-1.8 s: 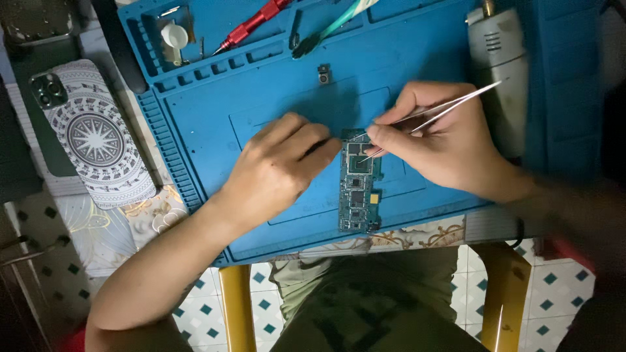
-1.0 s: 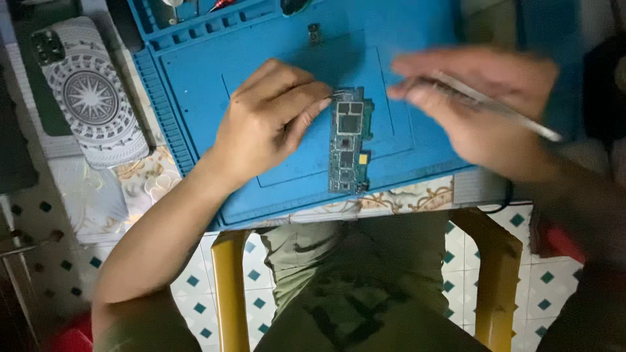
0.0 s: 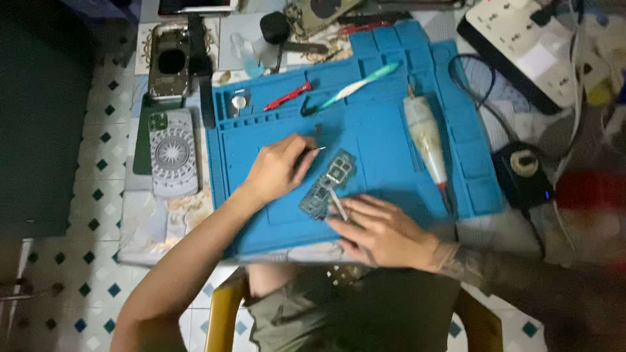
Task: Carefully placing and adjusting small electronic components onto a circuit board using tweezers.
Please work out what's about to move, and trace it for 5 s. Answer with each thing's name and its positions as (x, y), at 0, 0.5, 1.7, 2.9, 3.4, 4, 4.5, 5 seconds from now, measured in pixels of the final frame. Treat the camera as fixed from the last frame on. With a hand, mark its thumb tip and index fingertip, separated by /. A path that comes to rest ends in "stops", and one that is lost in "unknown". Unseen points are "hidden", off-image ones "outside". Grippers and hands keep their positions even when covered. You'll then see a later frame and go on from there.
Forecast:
green phone circuit board: (328, 185) (315, 187) (318, 185) (323, 195) stops
silver metal tweezers: (339, 207) (330, 163) (343, 186) hidden hidden hidden hidden hidden
black-handled metal-tipped tool: (311, 152) hidden (298, 154) (300, 157) (306, 150) (305, 154) (311, 163) (302, 162)
green and white toothbrush: (352, 88) (354, 100) (352, 106) stops
left hand: (316, 154)/(313, 149) (300, 113)/(307, 111) (294, 158)/(303, 149) (313, 159)/(309, 147) (313, 155)/(314, 146) (316, 159)/(314, 152) (321, 166)/(315, 162) (319, 161)/(312, 161)
right hand: (342, 242)/(325, 225) (322, 190)/(312, 175) (329, 198)/(321, 196) (329, 160)/(321, 142) unknown

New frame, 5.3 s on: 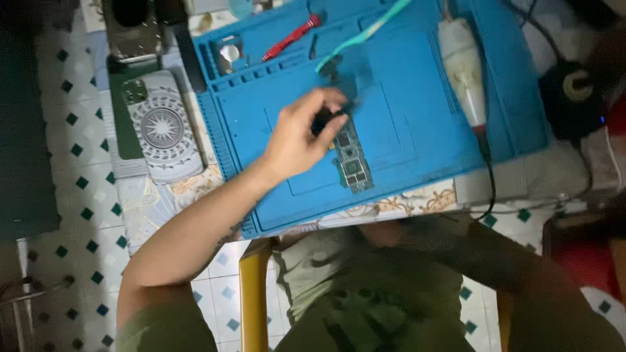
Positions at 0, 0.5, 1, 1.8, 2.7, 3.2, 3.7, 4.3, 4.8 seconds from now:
silver metal tweezers: hidden hidden hidden (425, 127) (397, 136) (393, 133) (393, 129) stops
black-handled metal-tipped tool: (328, 117) (332, 106) (327, 99) (297, 103) (316, 120) stops
left hand: (342, 118)/(341, 105) (343, 108)/(341, 95) (337, 100)/(339, 86) (314, 103)/(325, 98) (328, 114)/(330, 114) (329, 114)/(328, 114) (325, 112)/(329, 111) (322, 113)/(328, 113) (329, 115)/(328, 114)
right hand: (372, 232)/(379, 241) (407, 257)/(399, 258) (422, 269)/(414, 260) (388, 141)/(403, 142) (362, 142)/(373, 127) (358, 143)/(368, 126) (361, 143)/(358, 125) (364, 138)/(359, 126) (361, 136)/(358, 124)

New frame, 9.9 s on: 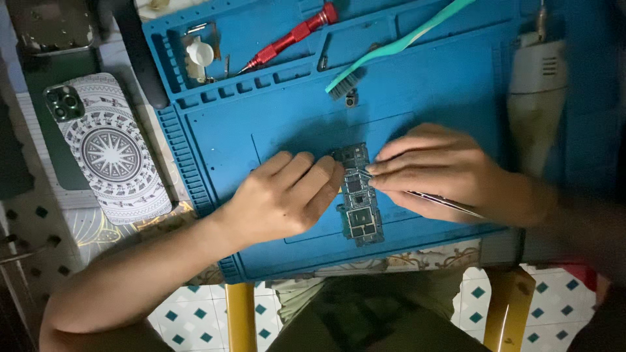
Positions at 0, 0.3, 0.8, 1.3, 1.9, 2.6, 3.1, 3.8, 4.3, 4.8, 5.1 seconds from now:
silver metal tweezers: (424, 196) (427, 196) (428, 190) (431, 188) (432, 185) (435, 182) (436, 180) (438, 178) (438, 183) (435, 184) (418, 179)

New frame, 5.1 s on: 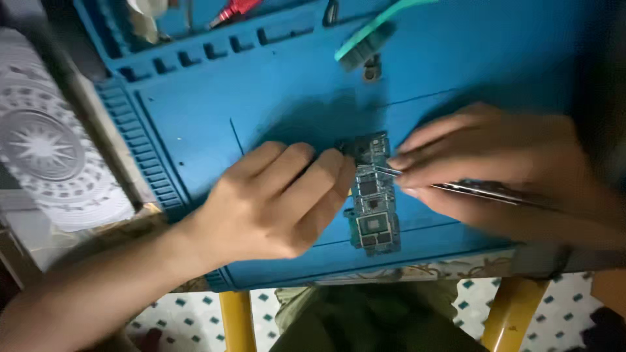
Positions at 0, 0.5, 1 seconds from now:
right hand: (415, 193)/(396, 181) (432, 208)/(391, 183) (435, 204)/(394, 179)

